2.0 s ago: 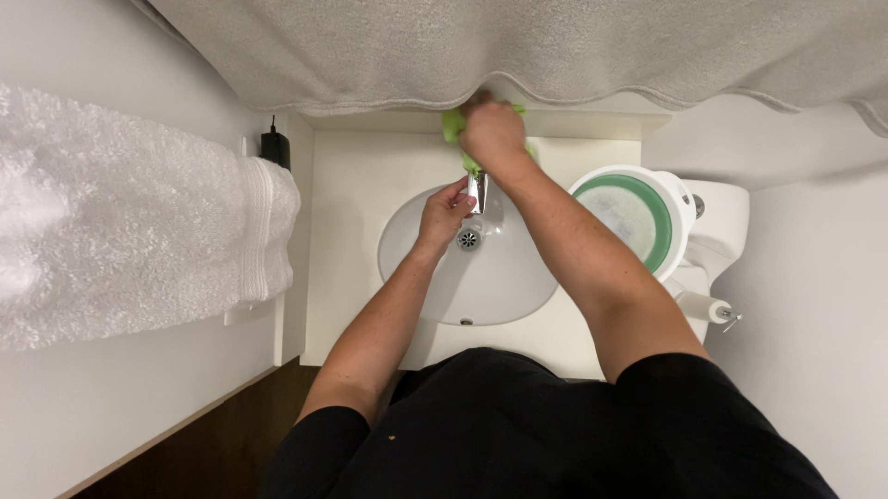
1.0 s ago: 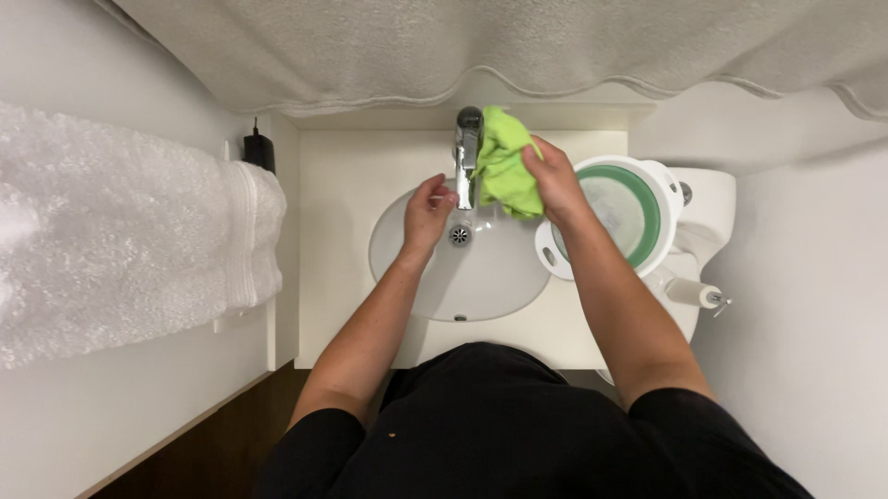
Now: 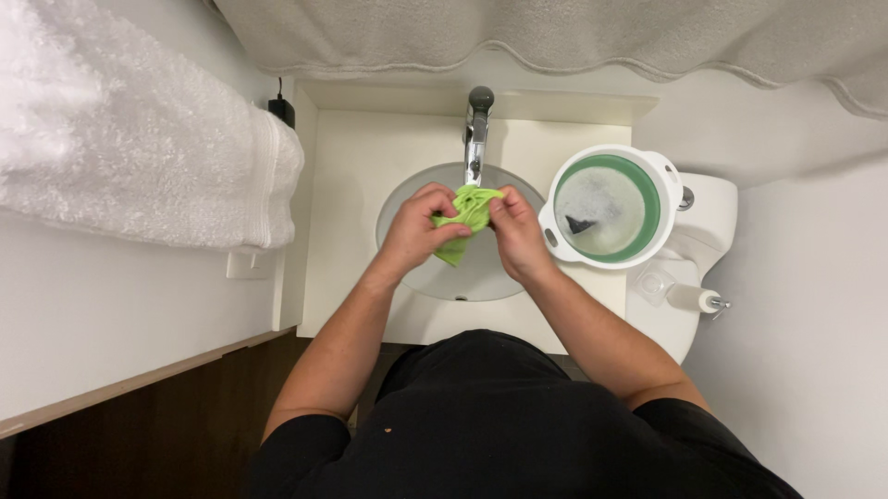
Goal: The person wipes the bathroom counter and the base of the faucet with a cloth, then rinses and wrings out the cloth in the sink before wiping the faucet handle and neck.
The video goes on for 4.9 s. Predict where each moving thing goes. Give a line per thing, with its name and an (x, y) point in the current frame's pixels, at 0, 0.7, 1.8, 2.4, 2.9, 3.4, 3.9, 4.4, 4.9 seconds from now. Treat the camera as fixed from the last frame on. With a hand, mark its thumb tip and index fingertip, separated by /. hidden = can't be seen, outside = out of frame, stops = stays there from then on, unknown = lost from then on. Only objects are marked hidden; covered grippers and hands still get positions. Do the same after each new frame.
lime green cloth: (468, 215) (453, 195) (451, 202) (462, 203) (450, 253) (435, 258) (419, 242) (417, 233) (416, 216)
chrome faucet handle: (480, 101) (480, 101) (480, 101) (480, 101) (480, 101) (480, 101) (480, 101) (480, 101) (456, 92)
left hand: (469, 231)/(453, 217) (378, 182)/(374, 190) (366, 185)/(345, 163) (435, 236)/(420, 196) (439, 235)/(441, 215) (426, 276)/(445, 246) (406, 254)/(408, 232) (422, 266)/(401, 215) (425, 226)/(422, 212)
right hand: (492, 199)/(489, 204) (544, 116)/(523, 125) (550, 169)/(555, 155) (494, 219)/(482, 186) (451, 264)/(432, 227) (415, 235)/(389, 207) (419, 284)/(412, 211) (424, 228)/(424, 214) (455, 145)/(451, 89)

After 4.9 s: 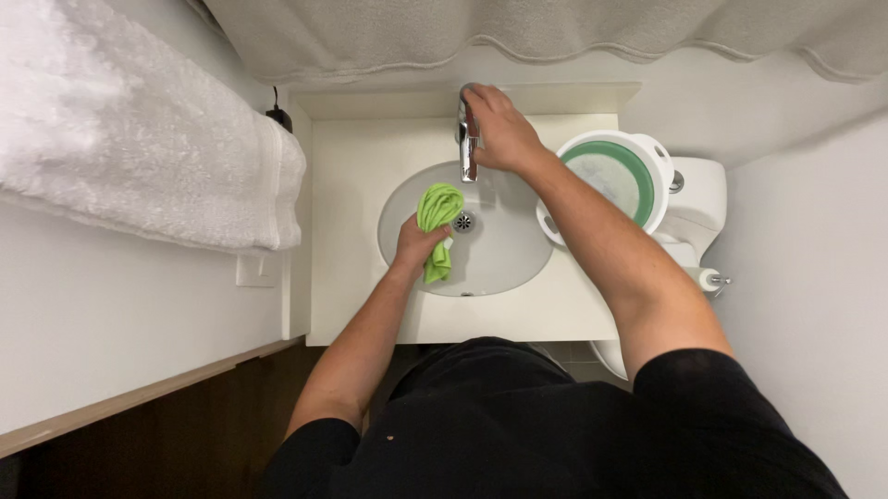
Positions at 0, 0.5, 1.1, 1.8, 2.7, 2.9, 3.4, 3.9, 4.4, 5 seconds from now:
lime green cloth: (438, 219) (444, 204) (452, 201) (474, 217) (463, 231) (467, 226) (461, 226) (452, 211) (457, 242) (458, 230)
left hand: (448, 228)/(444, 214) (455, 212)/(447, 202) (462, 209)/(455, 195) (483, 189)/(477, 195) (472, 187)/(474, 192) (483, 179)/(477, 190) (458, 193)/(456, 188) (433, 175)/(446, 180) (472, 176)/(474, 177) (453, 176)/(467, 180)
right hand: (478, 145)/(471, 91) (480, 133)/(471, 89) (485, 138)/(475, 84) (499, 202)/(497, 194) (474, 176)/(459, 175) (484, 200)/(479, 187) (472, 204)/(470, 192) (453, 169)/(446, 176) (475, 181)/(460, 184) (460, 175)/(448, 181)

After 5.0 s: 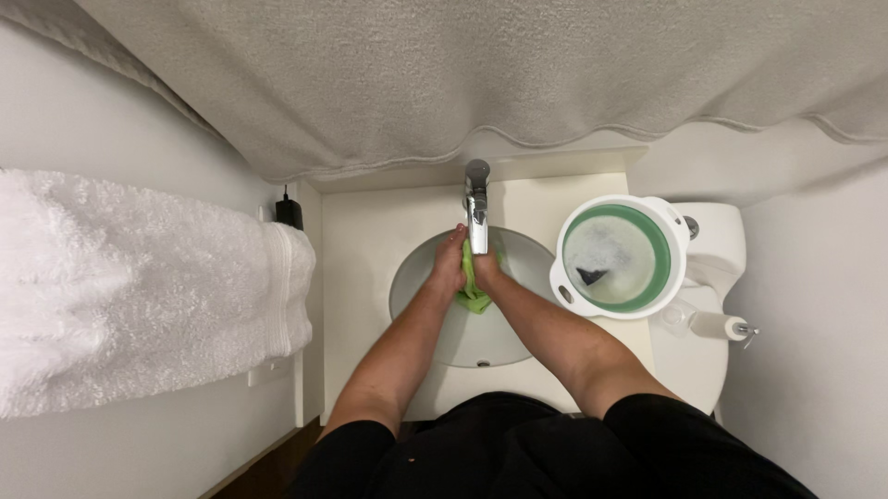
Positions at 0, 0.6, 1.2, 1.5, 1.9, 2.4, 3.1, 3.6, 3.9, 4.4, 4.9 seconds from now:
lime green cloth: (470, 284) (475, 295) (481, 279) (479, 284) (462, 276) (465, 268) (466, 295) (438, 280) (464, 276) (427, 276) (430, 277)
left hand: (461, 231)/(476, 233) (472, 229)/(472, 231) (483, 244)/(486, 249) (478, 251)/(486, 252) (445, 220)/(448, 227) (457, 234)/(459, 232) (467, 223)/(479, 222) (480, 230)/(487, 230) (444, 220)/(453, 227) (448, 234)/(452, 236) (457, 228)/(472, 230)
right hand: (468, 229)/(457, 235) (479, 246)/(477, 242) (494, 238)/(494, 237) (489, 229)/(482, 241) (458, 245)/(452, 248) (457, 224)/(458, 226) (464, 240)/(467, 238) (484, 229)/(479, 238) (471, 247)/(467, 246) (458, 219)/(452, 229) (468, 243)/(467, 248)

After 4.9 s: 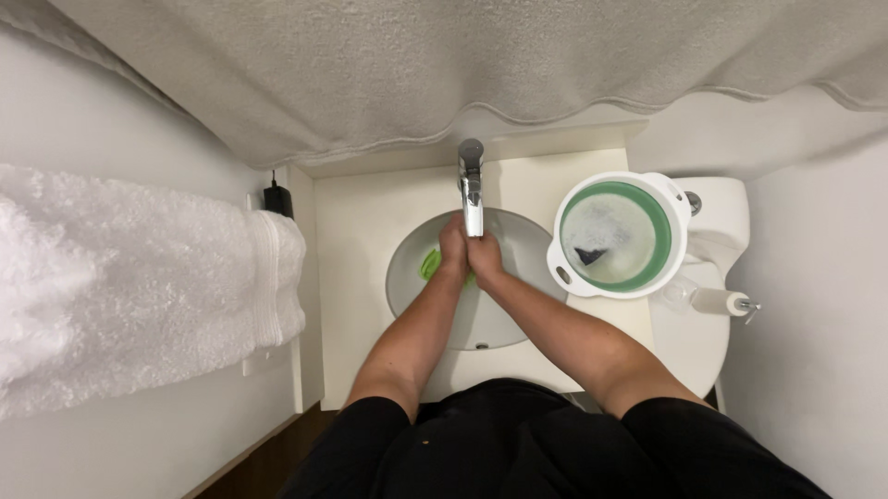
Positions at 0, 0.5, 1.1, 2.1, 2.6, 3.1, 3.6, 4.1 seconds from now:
lime green cloth: (431, 263) (439, 264) (435, 266) (454, 243) (482, 244) (473, 262) (463, 241) (480, 244)
left hand: (458, 213)/(473, 214) (473, 226)/(481, 223) (458, 227)/(476, 221) (444, 251)/(432, 231) (476, 239)/(473, 226) (463, 232)/(464, 227) (461, 248)/(460, 246) (470, 244)/(467, 234)
right hand: (470, 228)/(469, 233) (483, 214)/(480, 222) (462, 221)/(470, 212) (469, 214)/(469, 210) (482, 253)/(489, 237) (475, 243)/(456, 252) (470, 242)/(465, 229) (474, 251)/(493, 233)

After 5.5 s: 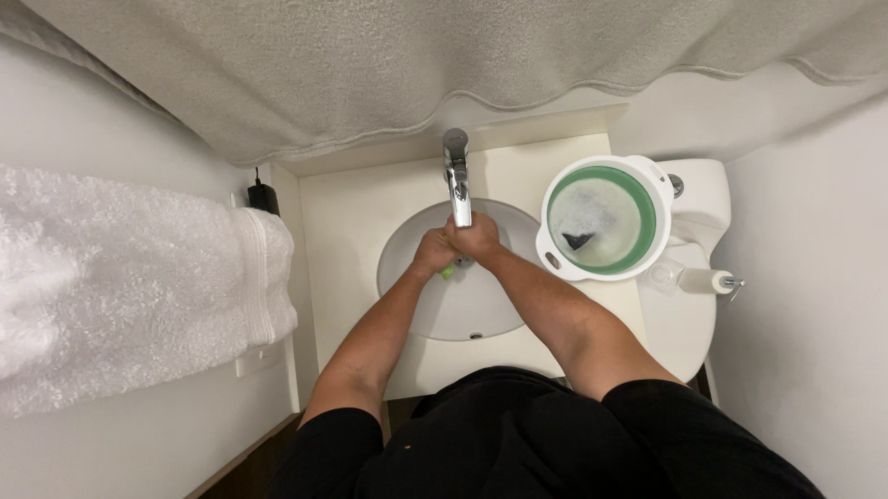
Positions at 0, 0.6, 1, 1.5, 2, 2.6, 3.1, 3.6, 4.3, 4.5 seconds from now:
lime green cloth: (450, 270) (478, 249) (478, 253) (441, 246) (460, 250) (476, 240) (443, 258) (412, 240) (418, 261) (426, 262)
left hand: (466, 249)/(462, 247) (475, 226)/(478, 224) (460, 210)/(465, 216) (416, 219)/(428, 217) (449, 222)/(447, 220) (457, 210)/(472, 210) (416, 215)/(425, 219) (379, 211)/(389, 215) (441, 217)/(449, 216) (457, 220)/(468, 217)
right hand: (452, 221)/(458, 230) (500, 232)/(488, 243) (487, 258)/(484, 263) (434, 205)/(427, 212) (469, 205)/(463, 208) (484, 213)/(486, 212) (435, 228)/(435, 225) (433, 221)/(433, 225) (453, 225)/(448, 225) (472, 206)/(464, 211)

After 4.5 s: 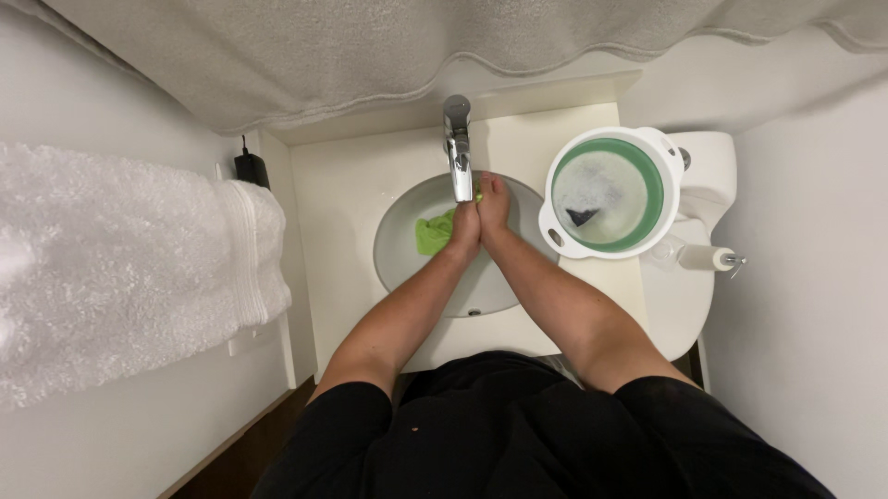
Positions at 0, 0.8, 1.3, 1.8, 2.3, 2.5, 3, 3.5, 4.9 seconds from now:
lime green cloth: (436, 233) (434, 228) (471, 224) (450, 220) (465, 227) (467, 229) (444, 218) (432, 211) (431, 232)
left hand: (468, 190)/(480, 186) (461, 179)/(473, 177) (453, 171)/(456, 181) (430, 213)/(435, 220) (465, 187)/(470, 188) (469, 184)/(473, 192) (405, 169)/(421, 178) (392, 186)/(407, 200) (445, 181)/(460, 182)
right hand: (484, 174)/(475, 179) (465, 191)/(458, 188) (476, 210)/(476, 215) (449, 171)/(449, 180) (474, 191)/(480, 184) (472, 195)/(476, 200) (449, 203)/(447, 204) (457, 176)/(451, 172) (456, 182)/(447, 183)

